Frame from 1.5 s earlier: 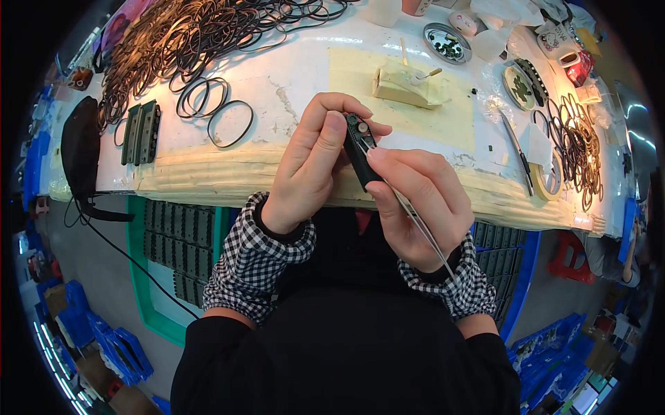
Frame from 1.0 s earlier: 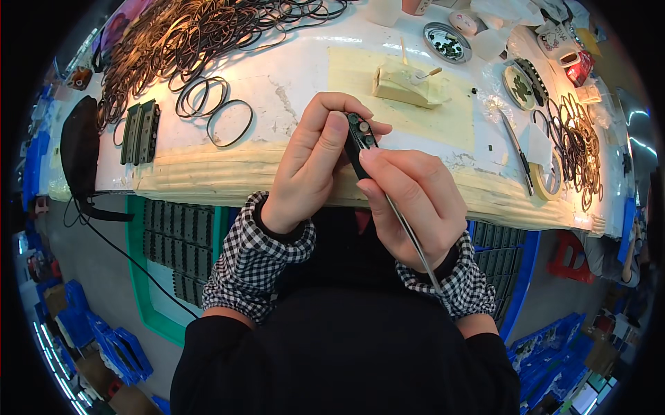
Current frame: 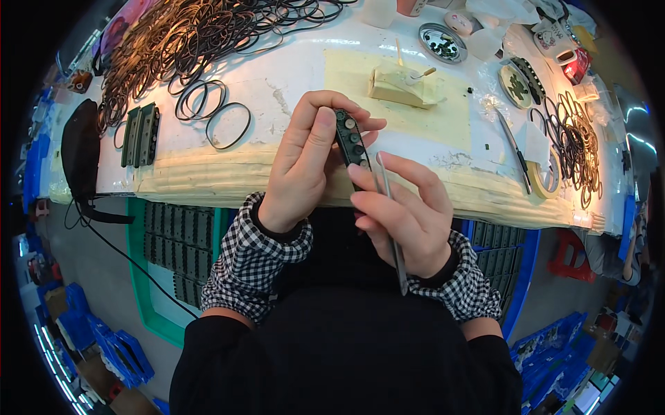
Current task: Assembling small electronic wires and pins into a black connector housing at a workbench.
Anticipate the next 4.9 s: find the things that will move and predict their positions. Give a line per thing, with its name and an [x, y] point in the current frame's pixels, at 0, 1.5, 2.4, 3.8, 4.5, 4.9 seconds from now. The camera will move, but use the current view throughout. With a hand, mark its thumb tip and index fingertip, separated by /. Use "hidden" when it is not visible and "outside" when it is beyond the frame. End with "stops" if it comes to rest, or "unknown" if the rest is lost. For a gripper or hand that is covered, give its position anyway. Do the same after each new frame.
dark green plastic housing with small wheels: [353, 151] [358, 189] [379, 178] [357, 165] [360, 171] [357, 149]
metal tweezers: [393, 226] [457, 161] [456, 145] [450, 177] [439, 187] [464, 203]
left hand: [322, 110]/[353, 109] [384, 172]/[393, 114] [366, 163]/[381, 152] [361, 169]/[364, 147] [363, 179]/[356, 160] [355, 162]/[346, 137]
right hand: [357, 215]/[366, 200] [399, 165]/[393, 154] [395, 152]/[391, 146] [388, 160]/[385, 139] [384, 175]/[380, 153] [514, 212]/[431, 177]

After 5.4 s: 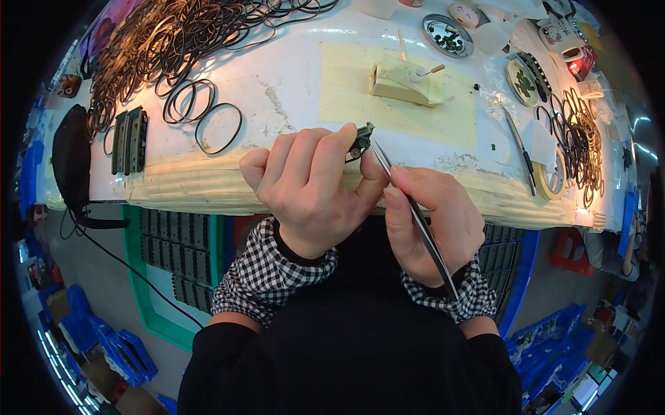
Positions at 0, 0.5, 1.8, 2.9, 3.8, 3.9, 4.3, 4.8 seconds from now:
dark green plastic housing with small wheels: [357, 144] [358, 144] [359, 143] [377, 118] [383, 120] stops
metal tweezers: [418, 218] [412, 220] [431, 204] [480, 119] [487, 124] [487, 122] stops
glue needle with tan handle: [432, 71] [432, 71] [432, 71] [436, 72] [426, 98] [426, 97] [427, 95] [431, 92]
left hand: [368, 151]/[348, 131] [367, 152]/[350, 130] [367, 154]/[350, 132] [368, 129]/[367, 105] [375, 137]/[374, 106] unknown
right hand: [387, 190]/[400, 173] [382, 185]/[394, 166] [393, 181]/[402, 162] [453, 76]/[456, 63] [449, 78]/[434, 82] [449, 77]/[434, 81] [450, 76]/[434, 81] [457, 74]/[446, 76]

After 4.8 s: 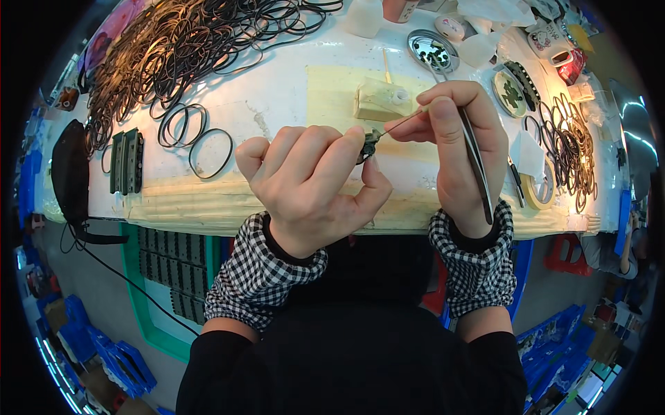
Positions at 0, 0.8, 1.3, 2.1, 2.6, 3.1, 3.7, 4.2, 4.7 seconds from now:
dark green plastic housing with small wheels: [366, 147] [366, 147] [355, 149] [374, 185] [369, 181] [352, 155] [360, 168] [361, 170] [365, 190]
metal tweezers: [470, 142] [465, 147] [481, 133] [481, 174] [503, 145] [452, 122] [444, 189] [445, 187] [421, 188]
glue needle with tan handle: [409, 117] [407, 120] [431, 87] [421, 131] [441, 97] [412, 90] stops
left hand: [358, 163]/[356, 135] [358, 163]/[356, 135] [353, 160]/[348, 136] [341, 143]/[358, 158] [348, 157]/[358, 156] [341, 174]/[339, 141] [356, 184]/[350, 161] [355, 184]/[351, 162] [365, 197]/[368, 169]
right hand: [435, 97]/[425, 99] [427, 104]/[417, 105] [443, 82]/[446, 86] [432, 121]/[427, 115] [461, 89]/[455, 86] [425, 92]/[433, 77] [403, 175]/[406, 153] [403, 173]/[402, 154] [390, 180]/[385, 168]

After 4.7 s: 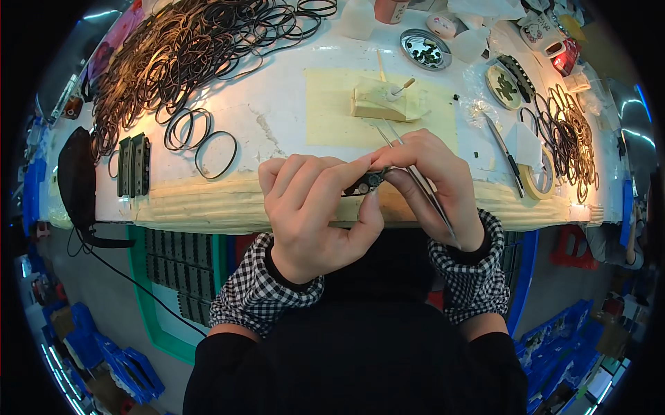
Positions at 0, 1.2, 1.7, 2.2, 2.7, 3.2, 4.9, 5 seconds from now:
dark green plastic housing with small wheels: [364, 183] [366, 189] [354, 165] [356, 166] [357, 167] [362, 182] [367, 190] [367, 190]
metal tweezers: [418, 179] [414, 183] [427, 210] [425, 207] [442, 196] [420, 190] stops
left hand: [364, 190]/[365, 162] [359, 198]/[357, 174] [359, 178]/[344, 156] [361, 179]/[345, 158] [359, 179]/[347, 158] [362, 190]/[355, 165] [362, 201]/[358, 175] [362, 201]/[358, 175]
right hand: [387, 173]/[381, 161] [383, 179]/[378, 161] [386, 201]/[394, 175] [382, 199]/[384, 174] [399, 192]/[398, 173] [380, 184]/[382, 157] [384, 190]/[378, 173] [385, 191]/[379, 173]

